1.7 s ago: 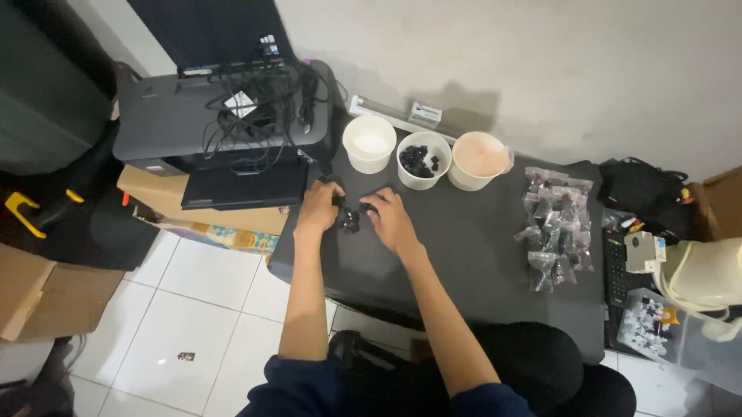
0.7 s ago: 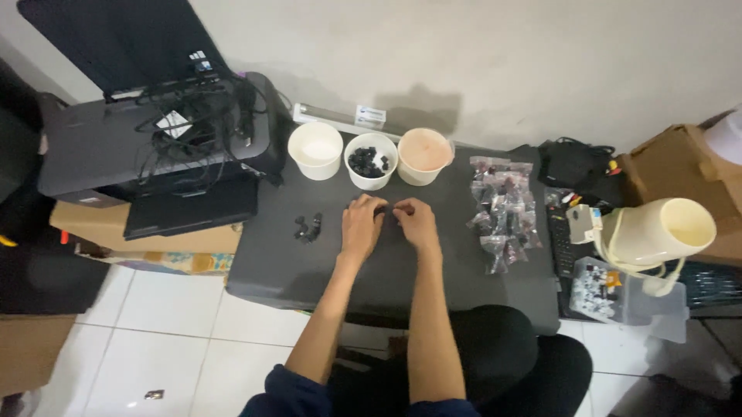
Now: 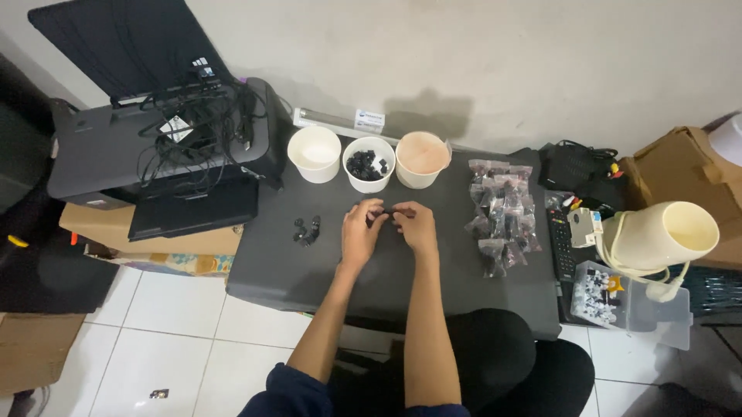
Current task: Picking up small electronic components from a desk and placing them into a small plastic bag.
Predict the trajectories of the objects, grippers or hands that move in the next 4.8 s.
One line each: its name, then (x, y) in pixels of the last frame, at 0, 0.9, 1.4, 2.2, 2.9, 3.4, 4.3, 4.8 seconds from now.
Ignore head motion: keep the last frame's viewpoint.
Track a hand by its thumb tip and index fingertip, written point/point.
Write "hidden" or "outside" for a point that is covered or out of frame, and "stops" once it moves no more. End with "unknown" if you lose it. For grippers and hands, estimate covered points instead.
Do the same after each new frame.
left hand: (386, 214)/(384, 206) (383, 213)/(384, 208) (386, 215)/(382, 213) (384, 221)/(385, 213) (385, 220)/(384, 200) (361, 212)/(363, 198) (287, 211)/(292, 207) (295, 217)/(293, 214)
right hand: (396, 215)/(395, 207) (399, 219)/(395, 211) (397, 217)/(394, 209) (406, 214)/(402, 206) (406, 212)/(402, 205) (402, 197)/(392, 192) (322, 229)/(316, 218) (324, 226)/(323, 218)

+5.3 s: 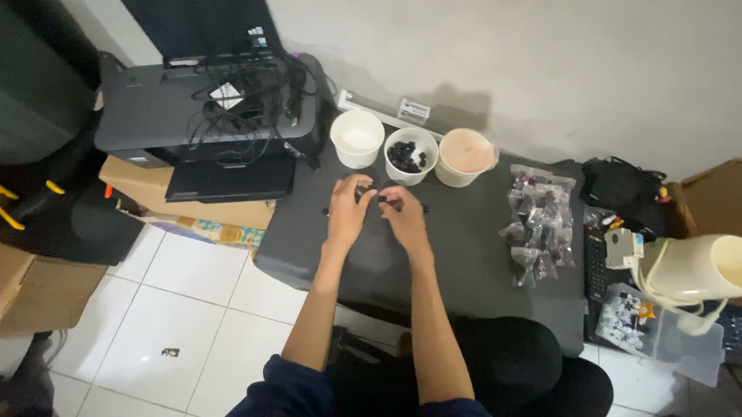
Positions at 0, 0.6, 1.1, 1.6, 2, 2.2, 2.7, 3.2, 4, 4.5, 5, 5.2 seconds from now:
small black electronic component: (363, 191) (406, 217) (409, 217) (410, 218) (410, 218) (409, 218) (410, 218) (411, 218) (410, 213) (413, 210) stops
small black electronic component: (384, 199) (431, 215) stops
left hand: (373, 190)/(370, 181) (426, 221)/(415, 215) (425, 224)/(417, 219) (425, 225)/(418, 219) (425, 225)/(417, 219) (424, 224)/(417, 218) (424, 225)/(418, 219) (424, 224)/(417, 218) (413, 214)/(410, 212) stops
right hand: (382, 204)/(383, 194) (433, 218)/(433, 207) (434, 219)/(431, 210) (433, 221)/(430, 212) (433, 220)/(430, 212) (431, 221)/(429, 213) (432, 221)/(429, 214) (431, 220)/(430, 212) (433, 223)/(436, 209) stops

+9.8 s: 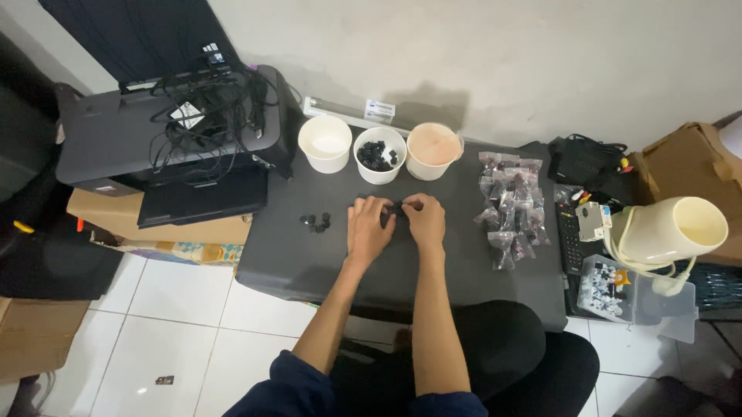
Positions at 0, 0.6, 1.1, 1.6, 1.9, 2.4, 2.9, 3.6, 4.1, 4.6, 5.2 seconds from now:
small black electronic component: hidden hidden (307, 219) (317, 201) (294, 217) (300, 207) (377, 215) (387, 220) stops
small black electronic component: hidden hidden (326, 216) (325, 218) (323, 218) (337, 210) (401, 205) (406, 218) stops
left hand: (391, 216)/(389, 207) (392, 217)/(390, 207) (394, 216)/(391, 204) (326, 205)/(326, 190) (301, 227)/(302, 209) (305, 207)/(304, 205) (389, 216)/(381, 209) (397, 222)/(391, 220) (397, 230)/(393, 213) stops
right hand: (405, 206)/(405, 202) (411, 206)/(410, 198) (412, 203)/(410, 196) (360, 203)/(356, 198) (333, 218)/(318, 210) (332, 213)/(329, 204) (395, 211)/(400, 200) (407, 224)/(408, 214) (407, 223)/(412, 214) (407, 224)/(408, 217) (405, 226)/(406, 221)

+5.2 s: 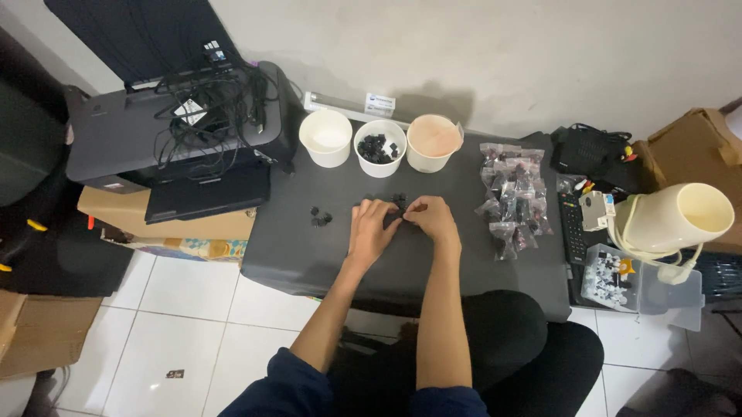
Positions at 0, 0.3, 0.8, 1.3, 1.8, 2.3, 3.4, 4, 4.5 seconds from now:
left hand: (397, 222)/(395, 211) (398, 221)/(395, 212) (397, 220)/(395, 210) (397, 220)/(395, 210) (396, 219)/(394, 209) (394, 218)/(392, 205) (393, 218)/(395, 209) (391, 218)/(389, 209) (392, 216)/(388, 191)
right hand: (406, 219)/(408, 213) (406, 217)/(409, 210) (407, 220)/(407, 212) (409, 218)/(409, 206) (407, 219)/(408, 205) (407, 220)/(410, 202) (408, 221)/(408, 203) (406, 219)/(409, 205) (406, 218)/(413, 198)

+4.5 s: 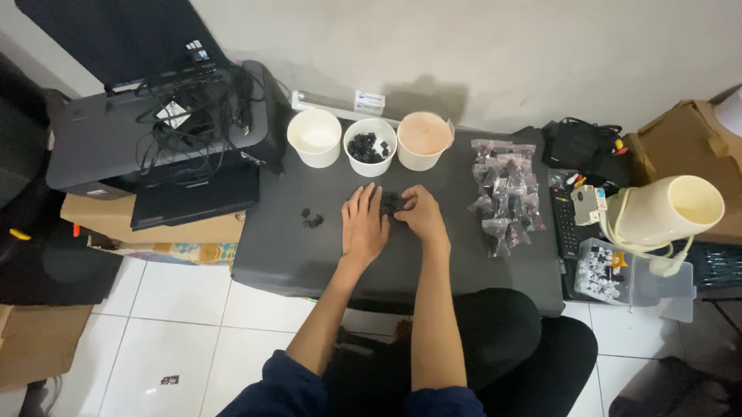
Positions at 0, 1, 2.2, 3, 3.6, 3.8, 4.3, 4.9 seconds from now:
small black electronic component: (305, 213) (305, 213) (305, 213) (303, 212) (307, 212) (309, 209) (376, 210) (381, 218)
small black electronic component: (319, 219) (319, 219) (319, 219) (317, 216) (321, 216) (327, 212) (390, 201) (397, 212)
left hand: (384, 216)/(379, 190) (386, 215)/(383, 193) (385, 214)/(381, 190) (299, 211)/(295, 209) (307, 210)/(302, 211) (312, 204)/(306, 206) (384, 213)/(378, 209) (388, 219)/(382, 216)
right hand: (398, 217)/(405, 197) (396, 217)/(399, 193) (401, 212)/(403, 187) (327, 219)/(314, 208) (322, 220)/(318, 213) (326, 213)/(324, 206) (386, 198)/(387, 195) (399, 212)/(398, 208)

